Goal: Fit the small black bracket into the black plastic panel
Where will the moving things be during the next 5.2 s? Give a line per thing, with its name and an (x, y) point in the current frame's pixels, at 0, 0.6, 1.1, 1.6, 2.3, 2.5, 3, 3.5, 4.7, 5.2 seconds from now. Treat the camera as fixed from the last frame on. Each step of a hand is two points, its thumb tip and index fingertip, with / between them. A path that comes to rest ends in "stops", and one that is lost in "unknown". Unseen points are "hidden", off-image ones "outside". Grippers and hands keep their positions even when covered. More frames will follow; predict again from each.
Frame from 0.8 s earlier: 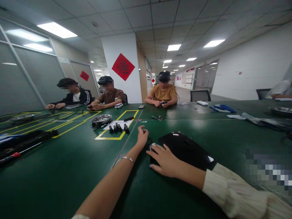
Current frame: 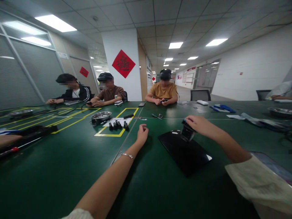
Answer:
tiny metal screw: hidden hidden hidden hidden (173, 126) (164, 135) (162, 138) (162, 138) (153, 129) (157, 129)
left hand: (147, 130)/(146, 126) (147, 130)/(147, 126) (146, 129)/(147, 127) (147, 129)/(148, 127) (162, 138)/(165, 137) (162, 135)/(164, 138) (163, 138)/(164, 141) (164, 137)/(164, 140) (152, 129)/(154, 133) (157, 130)/(157, 136)
right hand: (186, 120)/(184, 123) (181, 129)/(181, 129) (190, 127)/(191, 128) (191, 136)/(190, 136) (170, 128)/(171, 127) (164, 136)/(165, 138) (165, 138)/(161, 135) (166, 139)/(161, 135) (179, 130)/(180, 131) unknown

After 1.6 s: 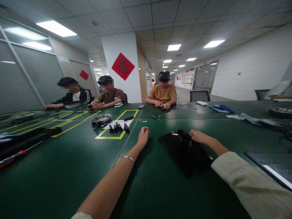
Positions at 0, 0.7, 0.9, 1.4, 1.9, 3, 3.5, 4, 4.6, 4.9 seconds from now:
small black bracket: (185, 138) (185, 138) (185, 138) (185, 138) (185, 138) (184, 136) hidden hidden (184, 145) (182, 144)
glossy black plastic panel: (185, 153) (185, 153) (185, 153) (185, 153) (185, 153) (186, 153) hidden hidden (174, 142) (172, 144)
tiny metal screw: hidden (172, 128) (164, 137) (162, 139) (162, 140) (153, 131) (156, 131) hidden hidden hidden
left hand: (147, 131)/(148, 129) (162, 139)/(165, 138) (162, 137)/(164, 140) (163, 139)/(164, 142) (164, 138)/(164, 142) (152, 130)/(154, 134) (157, 131)/(157, 137) (167, 139)/(165, 144) (167, 138)/(165, 146) (166, 138)/(163, 147)
right hand: (191, 137)/(190, 137) (169, 129)/(171, 128) (164, 138)/(165, 139) (165, 139)/(161, 137) (166, 141)/(161, 137) (179, 132)/(179, 132) unknown

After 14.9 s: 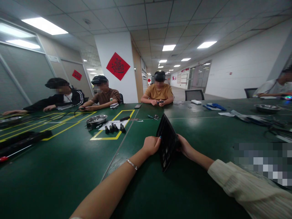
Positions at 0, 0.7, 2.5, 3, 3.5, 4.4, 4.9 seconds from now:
small black bracket: (179, 144) (179, 143) (175, 137) (175, 137) (174, 136) (158, 140) (159, 142)
glossy black plastic panel: (167, 142) (168, 142) (165, 144) (164, 143) (163, 144) (153, 156) (151, 155)
right hand: (175, 137)/(171, 136) (175, 137)/(172, 137) (173, 140)/(176, 127) (173, 140)/(176, 126) (173, 140)/(175, 126) (156, 146)/(154, 129) (151, 150)/(154, 130)

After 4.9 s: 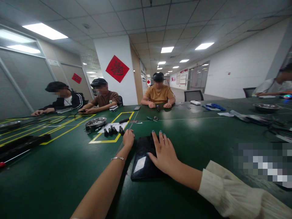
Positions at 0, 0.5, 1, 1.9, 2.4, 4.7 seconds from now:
small black bracket: (157, 144) (158, 146) (165, 138) (205, 125) (230, 125) hidden
glossy black plastic panel: (150, 158) (153, 157) (164, 148) (205, 132) (230, 133) hidden
right hand: (150, 153)/(152, 132) (132, 188)/(131, 167) (149, 171)/(148, 161) (196, 135)/(194, 132) (213, 132)/(217, 129) (197, 122)/(193, 120)

